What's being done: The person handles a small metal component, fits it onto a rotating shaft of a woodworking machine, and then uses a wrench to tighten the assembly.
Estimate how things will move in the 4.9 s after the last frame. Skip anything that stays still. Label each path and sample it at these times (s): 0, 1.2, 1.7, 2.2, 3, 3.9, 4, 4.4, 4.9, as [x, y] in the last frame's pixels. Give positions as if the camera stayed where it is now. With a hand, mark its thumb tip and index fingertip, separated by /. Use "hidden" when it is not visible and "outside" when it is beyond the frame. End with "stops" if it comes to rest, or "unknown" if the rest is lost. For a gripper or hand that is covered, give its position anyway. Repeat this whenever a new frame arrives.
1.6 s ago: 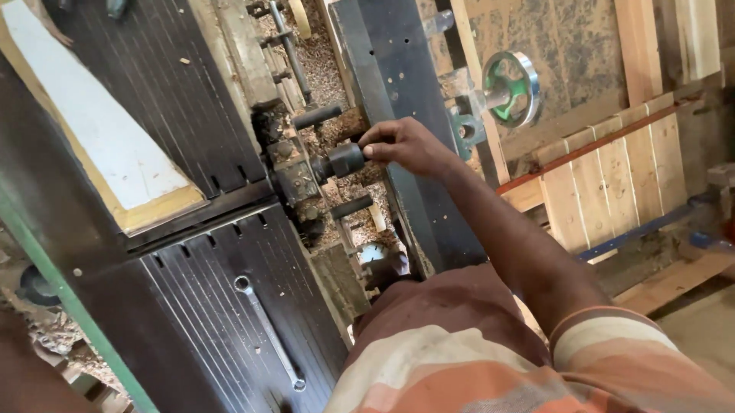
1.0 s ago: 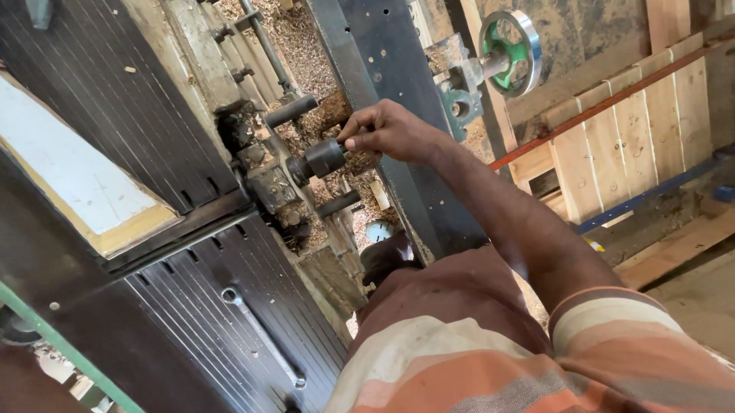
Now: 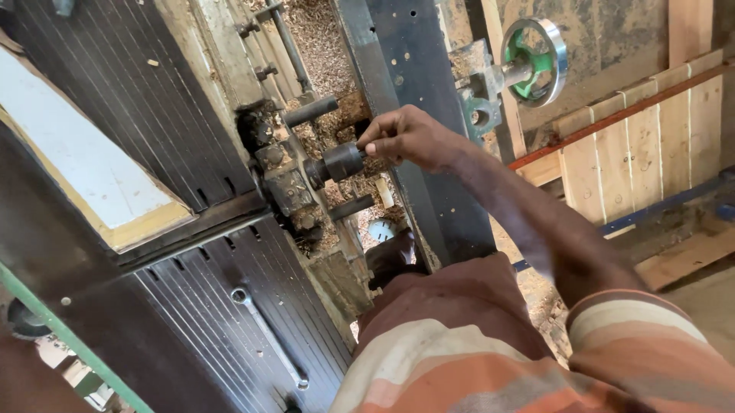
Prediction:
thin metal drill bit: [362, 150] [372, 151] [372, 150] [375, 143] [377, 148] [372, 138] [380, 149] [361, 125] [388, 154]
black cylindrical chuck: [342, 161] [342, 161] [350, 161] [348, 163] [348, 165] [345, 151] [354, 164] [336, 137] [350, 168]
left hand: outside/[6, 286] [82, 318]/[21, 307] [334, 170]/[339, 137] [348, 175]/[341, 136] [350, 160]/[346, 140] [343, 177]/[340, 132] [345, 172]/[342, 125] [344, 177]/[342, 134] [393, 194]/[391, 188]
right hand: [372, 154]/[365, 154] [381, 149]/[383, 155] [371, 142]/[383, 162] [381, 143]/[382, 156] [378, 147]/[396, 161] [378, 140]/[388, 151] [378, 147]/[393, 158] [379, 141]/[387, 151] [427, 97]/[410, 143]

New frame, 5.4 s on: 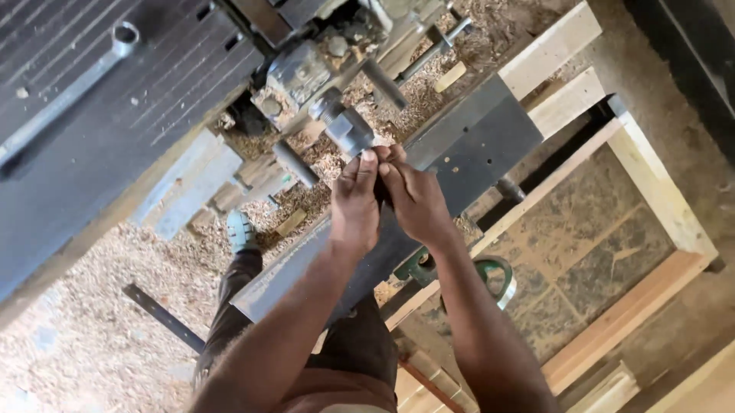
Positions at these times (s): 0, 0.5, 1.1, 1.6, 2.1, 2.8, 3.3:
black cylindrical chuck: [349, 131] [349, 131] [349, 131] [349, 131] [349, 131] [347, 129] [349, 114]
left hand: [367, 153]/[386, 149] [376, 155]/[396, 158] [373, 169]/[396, 166] [265, 265]/[279, 245] outside outside outside
right hand: [387, 164]/[382, 184] [396, 166]/[384, 182] [397, 171]/[375, 177] [461, 245]/[428, 245] [354, 279]/[357, 274] [330, 153]/[368, 113] [334, 137]/[343, 124]

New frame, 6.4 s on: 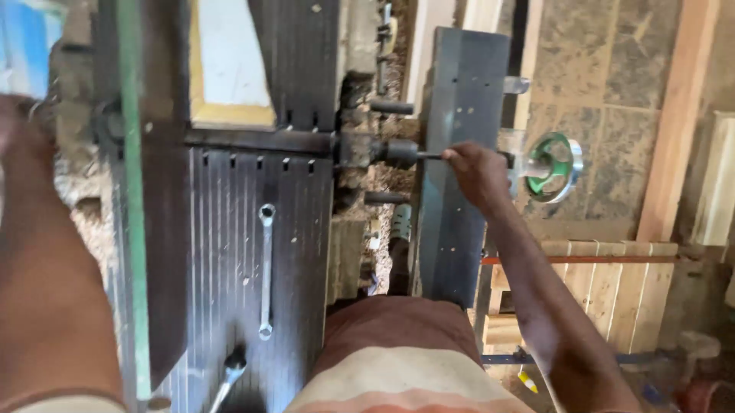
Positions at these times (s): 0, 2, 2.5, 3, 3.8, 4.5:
thin metal drill bit: [432, 155] [447, 145] stops
black cylindrical chuck: [401, 153] [401, 153] [401, 153] [402, 149] [405, 144] [413, 164]
yellow and white tapered wooden board: [230, 63] [502, 204] [373, 198] [262, 90] [262, 90] [274, 89]
right hand: [446, 148]/[454, 151] [480, 222]/[468, 210] [362, 275]/[416, 207] [377, 137]/[374, 109] [413, 162]/[409, 140] [260, 129]/[296, 45]

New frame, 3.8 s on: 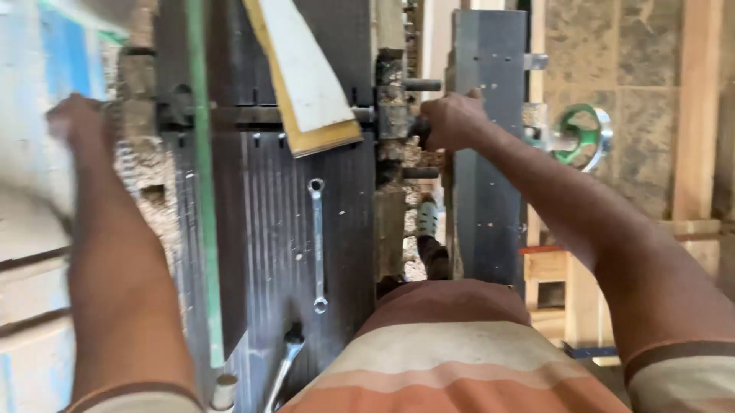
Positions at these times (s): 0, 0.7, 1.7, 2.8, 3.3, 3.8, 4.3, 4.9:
black cylindrical chuck: [425, 125] [438, 136] [416, 122] [411, 122] [418, 123] [434, 123] stops
yellow and white tapered wooden board: [301, 75] [311, 70] [299, 170] [314, 161] [303, 125] stops
left hand: [105, 98]/[82, 96] [238, 284]/[232, 255] [335, 163]/[281, 147] [342, 164]/[284, 144] [412, 141]/[417, 112] [412, 126]/[407, 108] [413, 125]/[411, 116] [412, 129]/[414, 108]
right hand: [432, 143]/[426, 125] [298, 109]/[326, 31] [420, 143]/[419, 125] [420, 140]/[425, 130] [420, 135]/[422, 118] outside outside outside

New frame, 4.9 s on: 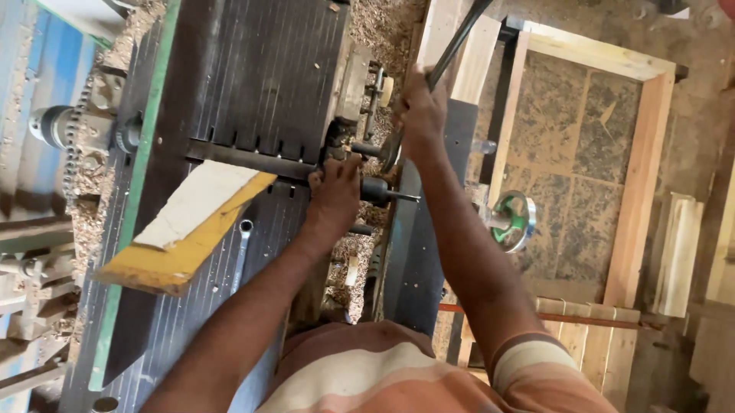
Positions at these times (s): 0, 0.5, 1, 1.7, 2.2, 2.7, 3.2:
yellow and white tapered wooden board: [193, 224] [193, 224] [193, 224] [208, 258] [191, 297] [182, 250] [179, 226]
large open-end wrench: [436, 71] [389, 104] [395, 127] [393, 147] [410, 152] [410, 128] [413, 128]
left hand: [350, 193]/[355, 175] [351, 192]/[357, 182] [349, 199]/[363, 176] [223, 326]/[184, 286] [126, 347]/[145, 304] [107, 288]/[138, 238] [100, 253]/[144, 219]
right hand: [414, 68]/[413, 87] [360, 120]/[362, 136] [392, 116]/[383, 113] [416, 71]/[430, 40] [413, 86]/[432, 50] [429, 52]/[441, 25] [434, 88]/[448, 58]

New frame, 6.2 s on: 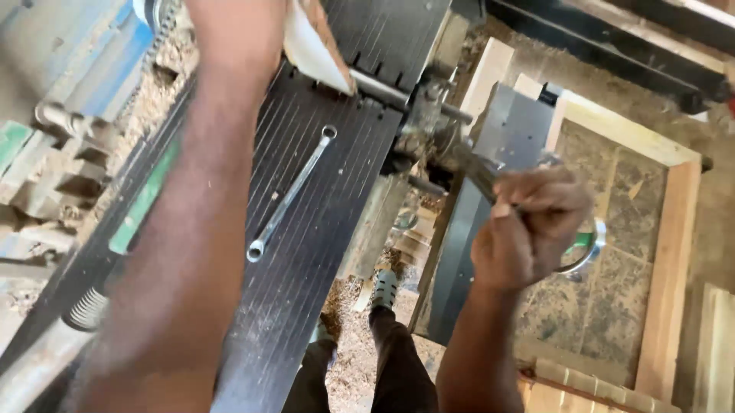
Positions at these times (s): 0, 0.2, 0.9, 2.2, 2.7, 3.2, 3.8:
black cylindrical chuck: [450, 150] [460, 135] [485, 115] [487, 125] [466, 141] stops
yellow and white tapered wooden board: [316, 46] [279, 13] outside outside stops
large open-end wrench: [488, 184] [510, 138] [584, 39] [570, 81] [523, 110] [495, 115] [521, 161]
left hand: outside outside outside [595, 117]/[582, 141] [552, 190]/[543, 182] [538, 176]/[535, 197] [501, 150]/[544, 170]
right hand: [512, 205]/[537, 204] [529, 164]/[563, 152] [595, 38]/[629, 22] [493, 193]/[526, 151] outside outside [662, 75]/[652, 28]

